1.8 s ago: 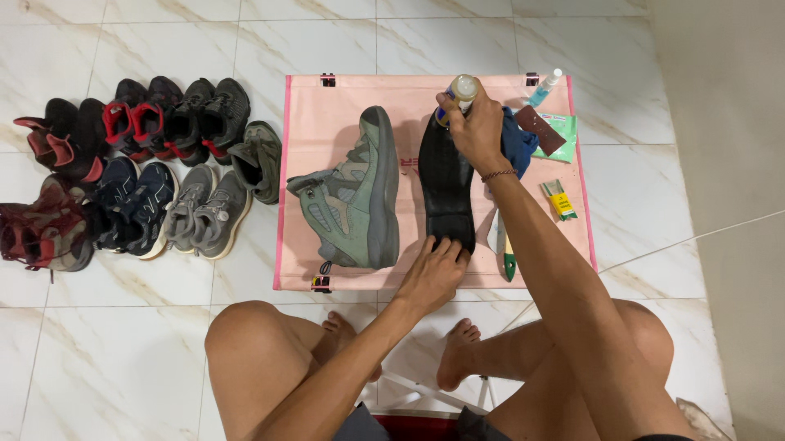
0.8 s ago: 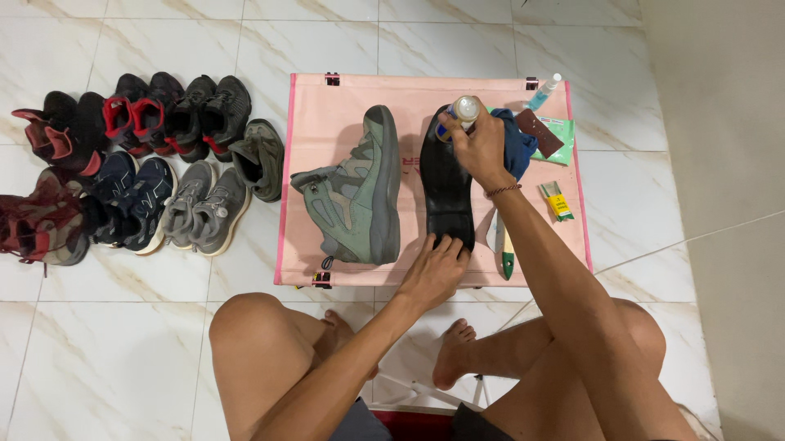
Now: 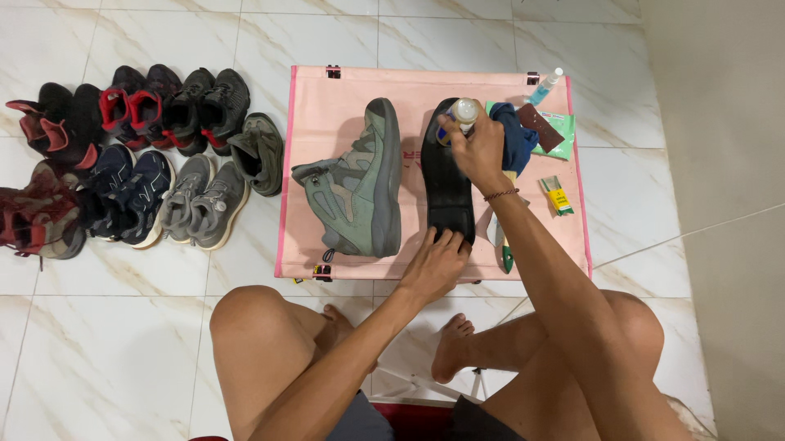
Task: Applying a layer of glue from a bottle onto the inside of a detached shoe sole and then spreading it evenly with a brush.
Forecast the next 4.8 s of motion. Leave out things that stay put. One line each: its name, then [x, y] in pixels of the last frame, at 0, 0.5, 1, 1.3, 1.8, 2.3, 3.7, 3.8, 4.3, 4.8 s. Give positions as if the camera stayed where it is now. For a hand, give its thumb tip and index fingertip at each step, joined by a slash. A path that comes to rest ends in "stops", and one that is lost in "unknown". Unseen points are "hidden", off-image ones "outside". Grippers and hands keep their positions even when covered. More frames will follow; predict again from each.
glue bottle with blue label and black nozzle: [457, 120] [484, 128] [472, 140] [489, 143] [462, 155] [487, 157] [465, 190] [474, 189] [456, 206] [478, 208]
left hand: [458, 263]/[461, 253] [456, 261]/[462, 247] [454, 254]/[458, 238] [463, 250]/[438, 201] stops
right hand: [437, 115]/[459, 124] [464, 122]/[483, 133] [452, 136]/[469, 139] [471, 134]/[488, 143] [442, 151]/[461, 158] [467, 150]/[486, 159] [446, 190]/[466, 194] [455, 188]/[475, 194] [439, 205]/[459, 210] [461, 206]/[480, 212]

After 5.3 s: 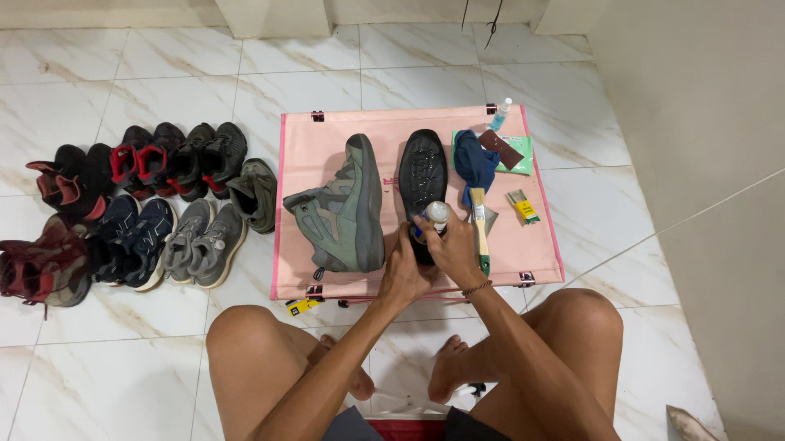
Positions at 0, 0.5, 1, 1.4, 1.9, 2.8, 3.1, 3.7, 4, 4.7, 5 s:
glue bottle with blue label and black nozzle: [433, 218] [458, 205] [467, 212] [455, 208] [454, 202] [458, 182] [466, 164] [479, 107] [475, 112] [448, 194] [448, 190]
left hand: [442, 267]/[412, 222] [440, 265]/[410, 220] [439, 262]/[410, 218] [442, 266]/[409, 221] [441, 266]/[409, 221] [439, 265]/[407, 220] [441, 265]/[408, 220] [444, 266]/[410, 223] [444, 266]/[409, 223] [489, 136]/[491, 132] [467, 156]/[480, 151]
right hand: [417, 218]/[432, 220] [456, 191]/[462, 208] [482, 183]/[467, 207] [468, 174]/[457, 202] [468, 169]/[464, 192] [468, 158]/[453, 184] [480, 138]/[460, 168] [499, 76]/[477, 116] [493, 85]/[473, 122] [460, 170]/[455, 194] [455, 173]/[450, 197]

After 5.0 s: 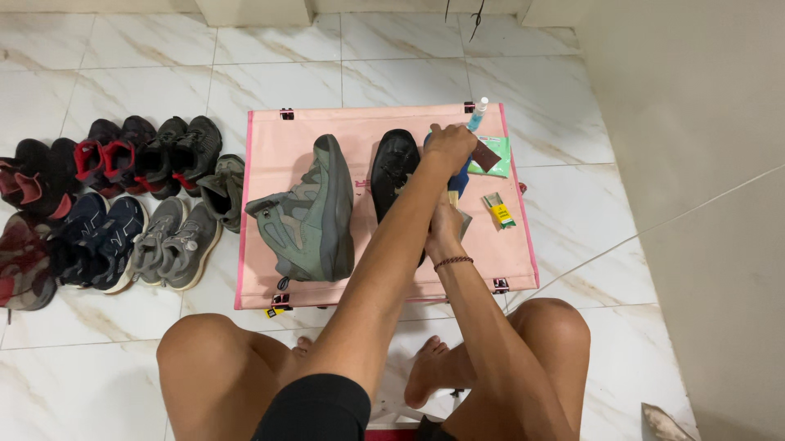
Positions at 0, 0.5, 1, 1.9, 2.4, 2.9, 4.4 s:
glue bottle with blue label and black nozzle: [427, 193] [426, 187] [419, 178] [408, 171] [424, 157] [419, 141] [354, 115]
blue cloth: [451, 165] [366, 92] [364, 167] [335, 155] [345, 132] [290, 53] [281, 136]
left hand: [449, 155]/[462, 150] [327, 34]/[314, 43] [395, 178]/[372, 141] [379, 153]/[379, 137] [329, 94]/[313, 75] [253, 34]/[240, 16] [254, 133]/[223, 123]
right hand: [435, 174]/[431, 199] [444, 177]/[435, 195] [435, 164]/[420, 189] [420, 164]/[413, 189] [444, 142]/[417, 171] [441, 159]/[424, 161] [354, 136]/[371, 106]

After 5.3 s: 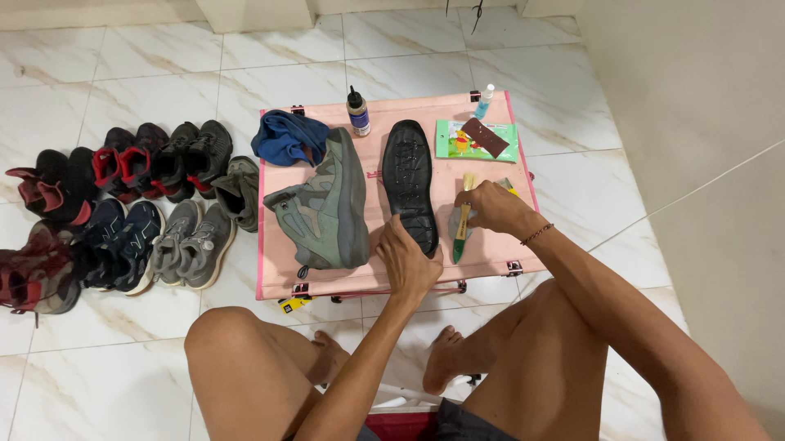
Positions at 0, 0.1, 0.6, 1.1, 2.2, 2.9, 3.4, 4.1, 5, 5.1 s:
wooden brush with green-tipped handle: [464, 218] [467, 215] [473, 118] [427, 124] [406, 164] [399, 140] [405, 134] [416, 170] [418, 135] [419, 148]
right hand: [473, 223]/[459, 207] [474, 219]/[462, 205] [462, 129]/[455, 125] [421, 130]/[426, 130] [411, 173]/[409, 174] [403, 149]/[400, 151] [408, 144]/[404, 142] [424, 182]/[419, 183] [421, 145]/[419, 142] [425, 158]/[422, 157]

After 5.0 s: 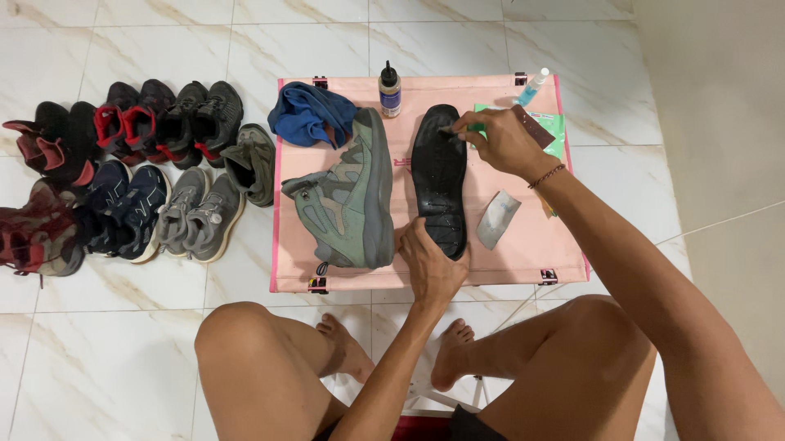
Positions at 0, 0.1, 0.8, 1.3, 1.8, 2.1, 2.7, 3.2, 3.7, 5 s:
wooden brush with green-tipped handle: [464, 129] [464, 143] [466, 181] [455, 173] [447, 168] [447, 152] [441, 167] [458, 174] [458, 155] [456, 164]
right hand: [459, 135]/[457, 131] [461, 150]/[458, 149] [470, 192]/[460, 186] [450, 182]/[443, 175] [445, 175]/[437, 173] [444, 156]/[436, 152] [438, 171]/[431, 170] [455, 177]/[448, 175] [462, 156]/[452, 153] [460, 167]/[452, 168]

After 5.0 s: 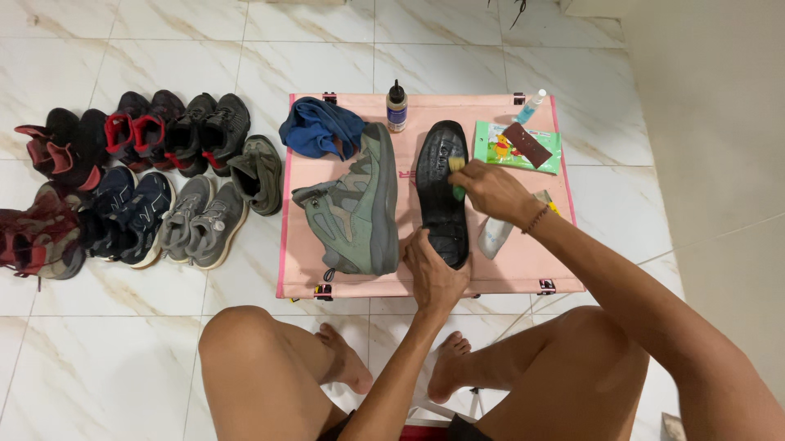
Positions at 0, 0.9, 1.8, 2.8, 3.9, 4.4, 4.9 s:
wooden brush with green-tipped handle: [457, 179] [452, 139] [445, 202] [451, 213] [458, 239] [462, 239] [458, 225]
right hand: [461, 181]/[453, 182] [450, 144]/[442, 141] [439, 209]/[433, 208] [463, 222]/[443, 221] [463, 246]/[456, 246] [466, 248]/[460, 247] [468, 233]/[451, 227]

